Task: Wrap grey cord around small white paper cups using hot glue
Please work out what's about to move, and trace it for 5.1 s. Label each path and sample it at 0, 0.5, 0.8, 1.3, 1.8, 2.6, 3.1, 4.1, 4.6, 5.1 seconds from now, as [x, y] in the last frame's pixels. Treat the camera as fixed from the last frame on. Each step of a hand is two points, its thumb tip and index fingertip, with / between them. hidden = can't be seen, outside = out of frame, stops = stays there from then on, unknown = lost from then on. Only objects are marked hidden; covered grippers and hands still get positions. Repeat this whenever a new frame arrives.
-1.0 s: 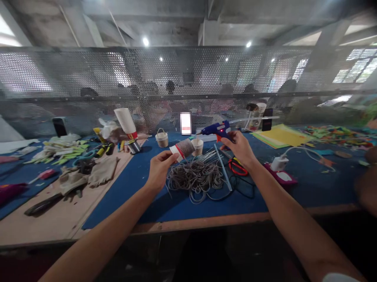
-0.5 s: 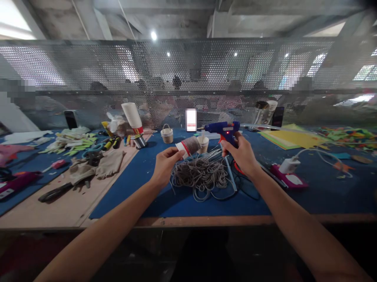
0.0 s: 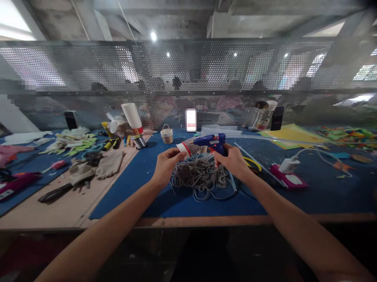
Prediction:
blue hot glue gun: [213, 142] [212, 146] [213, 147] [209, 152] stops
right hand: [213, 153]/[213, 153] [213, 158]/[208, 155] [208, 156]/[207, 155] [204, 160]/[206, 158] [204, 160]/[206, 157] [204, 161]/[206, 158] stops

